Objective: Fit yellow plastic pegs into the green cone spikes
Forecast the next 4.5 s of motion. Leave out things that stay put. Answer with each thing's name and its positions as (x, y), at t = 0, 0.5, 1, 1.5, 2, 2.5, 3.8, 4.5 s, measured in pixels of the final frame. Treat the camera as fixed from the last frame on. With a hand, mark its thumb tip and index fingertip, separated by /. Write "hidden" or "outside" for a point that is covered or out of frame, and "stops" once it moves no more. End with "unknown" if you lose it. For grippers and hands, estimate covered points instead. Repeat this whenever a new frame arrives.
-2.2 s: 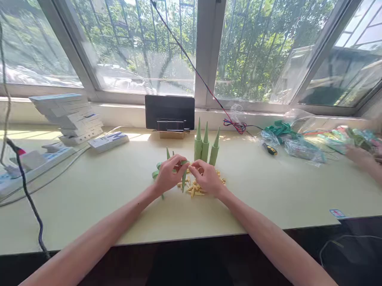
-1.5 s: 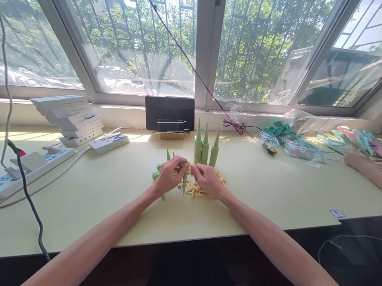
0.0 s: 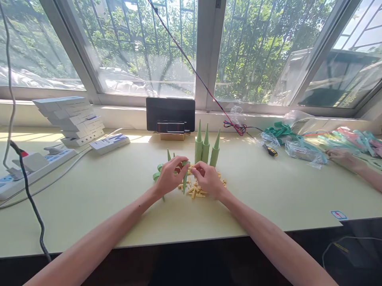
left hand: (189, 165)/(188, 163) (188, 166)/(189, 163) (191, 170)/(192, 163) (192, 174)/(196, 163) stops
right hand: (192, 169)/(195, 174) (193, 167)/(198, 178) (193, 166)/(198, 178) (194, 165)/(201, 177) (194, 165)/(199, 176) (193, 167)/(201, 177) (194, 165)/(204, 177) (193, 169)/(201, 178)

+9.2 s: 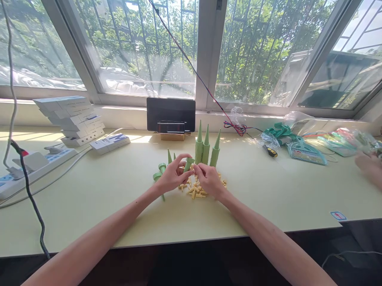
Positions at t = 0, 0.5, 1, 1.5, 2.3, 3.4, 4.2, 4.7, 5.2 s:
green cone spike: (187, 168) (187, 168) (187, 168) (187, 168) (188, 167) (196, 162) (191, 168) (159, 144) (164, 145)
yellow plastic peg: (193, 167) (193, 167) (193, 167) (193, 167) (193, 167) (196, 158) (177, 146) (165, 139) (170, 146)
left hand: (194, 171)/(192, 159) (195, 172)/(192, 160) (195, 172)/(192, 161) (195, 172)/(192, 161) (195, 171)/(192, 160) (193, 166)/(187, 169) (195, 172)/(193, 173) (168, 148)/(165, 150) (170, 150)/(169, 151)
right hand: (194, 165)/(200, 177) (195, 166)/(201, 178) (195, 165)/(202, 177) (195, 166)/(202, 177) (195, 163)/(200, 177) (198, 164)/(198, 164) (193, 167)/(194, 170) stops

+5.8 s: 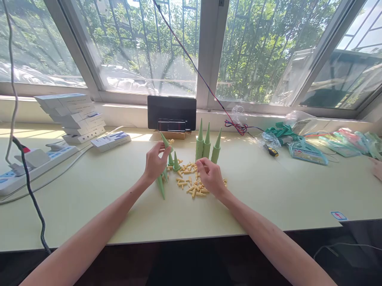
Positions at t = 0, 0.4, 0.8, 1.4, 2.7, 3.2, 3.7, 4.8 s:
left hand: (171, 147)/(170, 147) (172, 147)/(171, 148) (173, 151)/(171, 152) (169, 149)/(165, 143) (192, 173)/(192, 179) (193, 174)/(192, 179) (193, 173)/(193, 178) (198, 168)/(204, 158)
right hand: (198, 162)/(197, 169) (197, 163)/(197, 170) (196, 163)/(195, 170) (196, 164)/(195, 170) (201, 164)/(198, 165) (202, 142)/(204, 135) (199, 135)/(200, 138) (198, 134)/(199, 140)

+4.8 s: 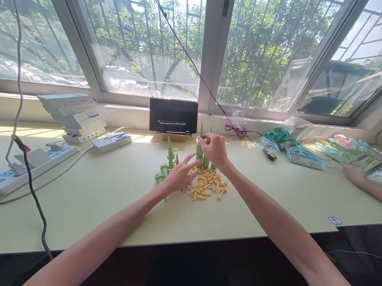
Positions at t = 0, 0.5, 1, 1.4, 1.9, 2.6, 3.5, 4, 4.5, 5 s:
green cone spike: (201, 135) (206, 117) (209, 139) (209, 158) (211, 161) (216, 159) (229, 159) (223, 164) (221, 165) (218, 167)
stack of green cone spikes: (199, 149) (203, 134) (199, 158) (196, 169) (194, 168) stops
left hand: (198, 171)/(204, 161) (197, 170)/(200, 165) (202, 174)/(195, 156) (199, 172)/(197, 165) (198, 172)/(197, 165) (197, 173)/(198, 167) (196, 171)/(196, 165) (196, 170)/(195, 165) (196, 172)/(195, 169) (195, 171)/(193, 171)
right hand: (199, 137)/(200, 143) (203, 120)/(205, 130) (202, 143)/(203, 152) (205, 160)/(205, 169) (204, 161)/(206, 169) (214, 155)/(215, 163) (232, 155)/(227, 162) (227, 157)/(224, 164) (223, 158)/(220, 165) (219, 156)/(218, 165)

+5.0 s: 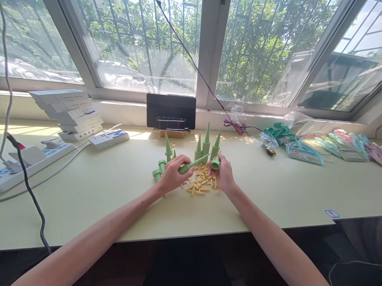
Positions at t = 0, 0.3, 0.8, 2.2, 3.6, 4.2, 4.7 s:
green cone spike: (215, 163) (209, 168) (209, 163) (209, 163) (210, 163) (206, 166) (200, 159)
stack of green cone spikes: (190, 165) (190, 165) (192, 166) (192, 158) (191, 169) (190, 171) (191, 167)
left hand: (193, 167)/(191, 167) (192, 167)/(191, 166) (195, 170)/(194, 166) (194, 163)/(194, 158) (194, 172)/(197, 164) stops
right hand: (217, 152)/(216, 161) (207, 156)/(210, 163) (198, 162)/(203, 168) (201, 160)/(200, 162) (203, 159)/(202, 164) (212, 155)/(200, 157) (206, 157)/(199, 156)

